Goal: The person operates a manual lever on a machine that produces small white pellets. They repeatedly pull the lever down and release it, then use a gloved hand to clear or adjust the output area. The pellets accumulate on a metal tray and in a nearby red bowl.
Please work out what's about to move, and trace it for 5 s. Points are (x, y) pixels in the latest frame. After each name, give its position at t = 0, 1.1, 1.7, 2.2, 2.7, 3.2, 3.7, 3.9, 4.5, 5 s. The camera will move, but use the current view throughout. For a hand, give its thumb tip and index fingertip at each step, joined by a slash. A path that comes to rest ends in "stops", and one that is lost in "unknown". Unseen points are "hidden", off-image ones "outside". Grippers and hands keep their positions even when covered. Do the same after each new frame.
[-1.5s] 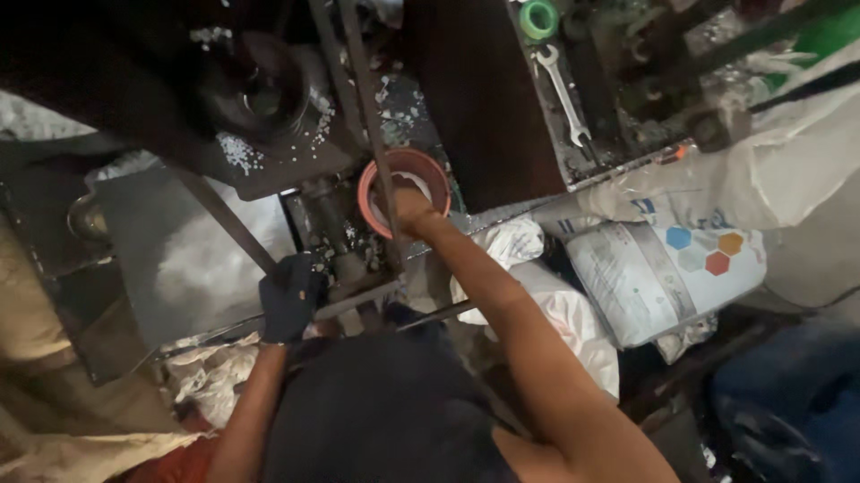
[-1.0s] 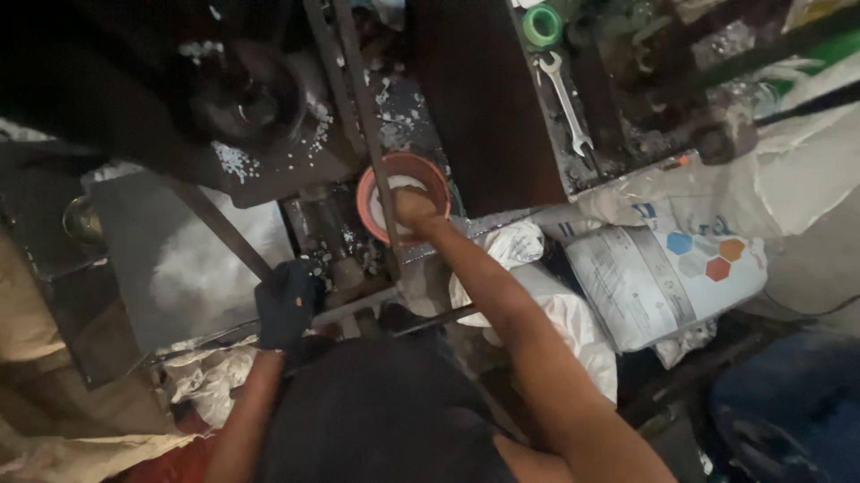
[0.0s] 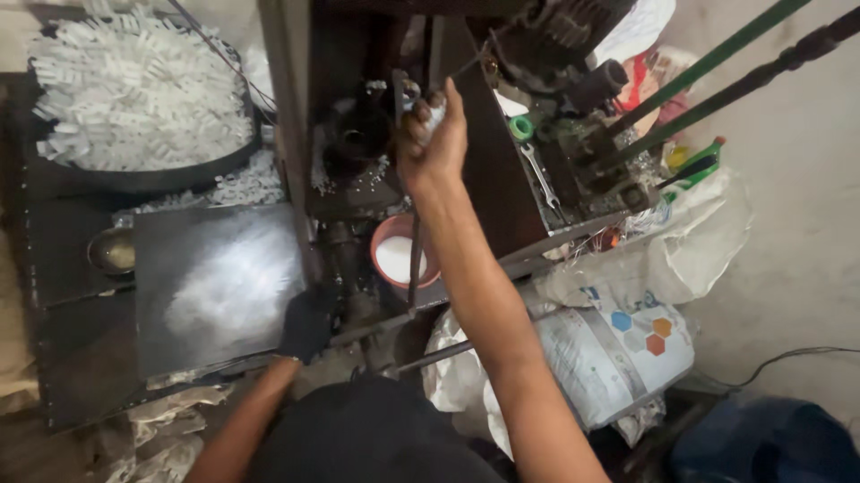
steel crossbar screw handle: (390, 372) (390, 372) (390, 372) (390, 372) (390, 372) (390, 372) (382, 389) (385, 381) (372, 364) (388, 377)
black-handled control lever: (689, 170) (689, 170) (689, 170) (686, 147) (675, 131) (670, 136) (665, 142) stops
left hand: (330, 288)/(336, 291) (334, 292)/(336, 294) (324, 297)/(329, 297) (322, 295)/(327, 302) (322, 299)/(320, 288) (318, 356)/(294, 341) (295, 421)/(286, 396) (282, 415)/(273, 402) (285, 399)/(288, 395) (212, 329)/(224, 328)
right hand: (452, 81)/(440, 103) (457, 181)/(450, 183) (444, 256)/(439, 243) (686, 91)/(701, 85) (657, 79)/(659, 83) (690, 158)/(703, 148) (518, 303)/(513, 323) (517, 295)/(514, 316) (389, 373)/(380, 393) (213, 414)/(222, 413)

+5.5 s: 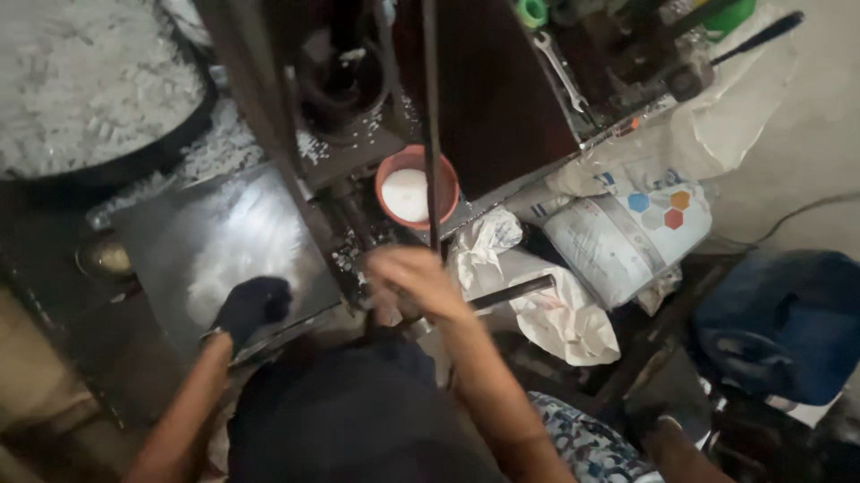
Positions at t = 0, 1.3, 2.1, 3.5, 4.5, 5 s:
steel mold block: hidden (194, 261) (183, 285) (230, 265) (201, 260) (252, 269)
left hand: (275, 283)/(285, 284) (222, 277)/(177, 259) (205, 362)/(193, 342) (265, 247)/(255, 223) (243, 320)/(203, 227) (272, 287)/(253, 243)
right hand: (374, 271)/(370, 259) (335, 267)/(330, 262) (215, 324)/(242, 256) (366, 248)/(370, 245) (364, 249)/(367, 244) (360, 244)/(364, 241)

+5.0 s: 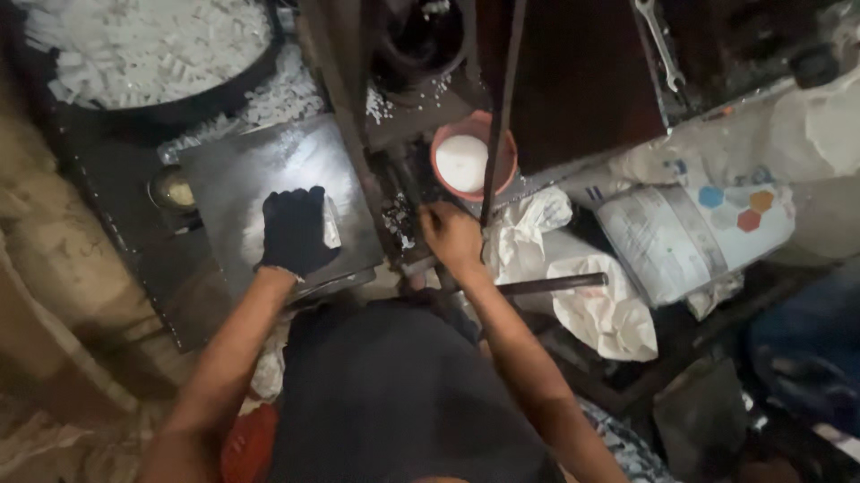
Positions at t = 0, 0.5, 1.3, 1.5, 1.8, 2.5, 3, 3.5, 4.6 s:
steel mold block: (320, 223) (315, 231) (249, 238) (255, 239) (261, 236) (222, 229) (208, 234) (248, 236) (288, 247)
white molded plastic piece: hidden hidden (291, 236) (298, 243) (307, 249) hidden hidden hidden hidden
left hand: (334, 242)/(320, 197) (311, 262)/(302, 195) (238, 208)/(247, 206) (245, 212)/(246, 208) (252, 220)/(247, 215) (264, 261)/(205, 222) (258, 249)/(225, 230) (299, 267)/(289, 264) (324, 260)/(314, 243)
right hand: (422, 208)/(426, 206) (423, 223)/(426, 217) (296, 238)/(296, 242) (309, 245)/(306, 249) (324, 255)/(321, 259) (193, 82)/(191, 81) (264, 219)/(226, 206) (308, 267)/(300, 253) (363, 271)/(362, 246)

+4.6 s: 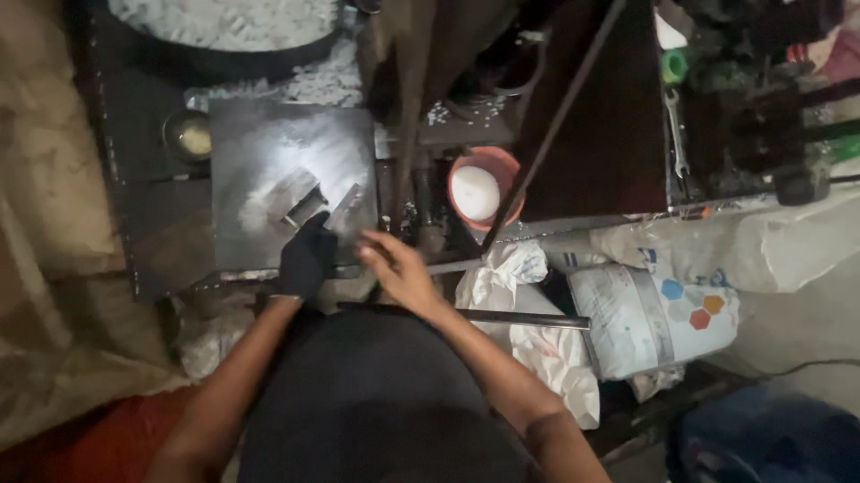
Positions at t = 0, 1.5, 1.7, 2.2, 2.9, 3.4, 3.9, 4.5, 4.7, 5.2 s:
steel crossbar screw handle: (443, 314) (443, 314) (443, 314) (443, 314) (451, 303) (441, 303) (447, 303) (468, 298) (459, 310) (459, 310)
steel mold block: (308, 208) (366, 116) (365, 107) (393, 115) hidden hidden hidden (406, 141) stops
left hand: (329, 235)/(322, 217) (378, 142)/(356, 107) (381, 134)/(365, 112) (392, 139)/(393, 118) (312, 306)/(309, 297) (343, 318)/(339, 309) (261, 256)/(250, 245) (436, 226)/(430, 208) (434, 209)/(435, 216) (429, 215)/(431, 222)
right hand: (369, 252)/(372, 229) (438, 212)/(442, 210) (439, 206)/(444, 208) (439, 202)/(443, 203) (443, 293)/(442, 294) (590, 258)/(572, 260) (580, 259)/(575, 281) (578, 242)/(573, 251) (670, 230)/(665, 230) outside

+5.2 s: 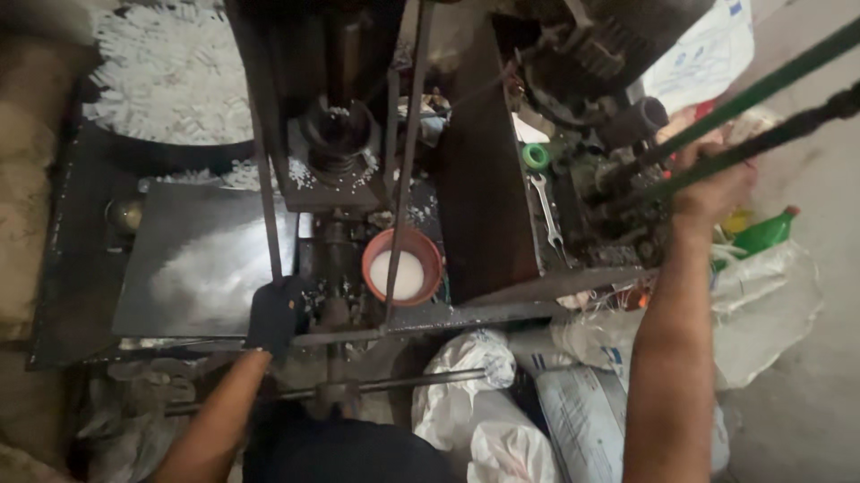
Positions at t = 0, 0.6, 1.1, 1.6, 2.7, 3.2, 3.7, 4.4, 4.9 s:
steel crossbar screw handle: (336, 390) (336, 390) (336, 390) (336, 390) (349, 389) (353, 395) (366, 394) (360, 400) (350, 388)
black-handled control lever: (705, 199) (696, 201) (692, 206) (715, 211) (713, 256) (702, 219) stops
left hand: (299, 281)/(308, 290) (299, 286)/(310, 285) (298, 277)/(303, 296) (303, 279)/(309, 292) (243, 389)/(255, 355) (243, 403)/(244, 391) (241, 401)/(238, 397) (243, 319)/(259, 315) (226, 293)/(240, 298)
right hand: (715, 137)/(704, 146) (690, 140)/(698, 148) (700, 138)/(695, 138) (704, 145)/(701, 163) (729, 229)/(720, 227) (500, 351)/(491, 361) (519, 342)/(500, 355) (159, 388)/(173, 392) (310, 283)/(295, 296)

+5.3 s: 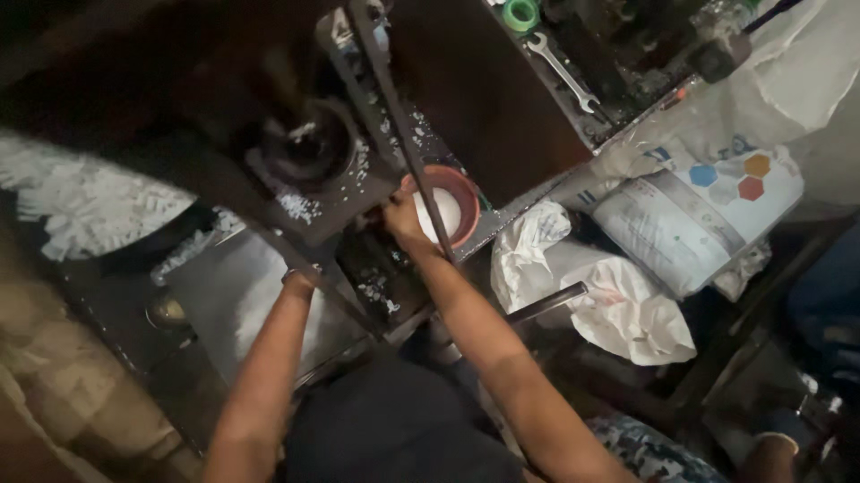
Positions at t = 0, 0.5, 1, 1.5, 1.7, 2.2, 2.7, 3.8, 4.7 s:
steel mold block: hidden hidden (264, 320) (273, 317) (269, 316) (266, 317) (262, 320) (252, 327) (267, 338)
left hand: (335, 228)/(323, 209) (308, 268)/(278, 247) (282, 344)/(244, 324) (283, 338)/(239, 322) (279, 332)/(233, 323) (218, 365)/(231, 355) (259, 400)/(262, 390) (326, 240)/(325, 232) (277, 344)/(254, 314)
right hand: (379, 196)/(372, 196) (367, 215)/(367, 214) (368, 205)/(371, 200) (398, 206)/(401, 187) (428, 182)/(439, 180) (323, 352)/(325, 343) (262, 363)/(274, 300) (395, 280)/(401, 278) (398, 278)/(412, 278)

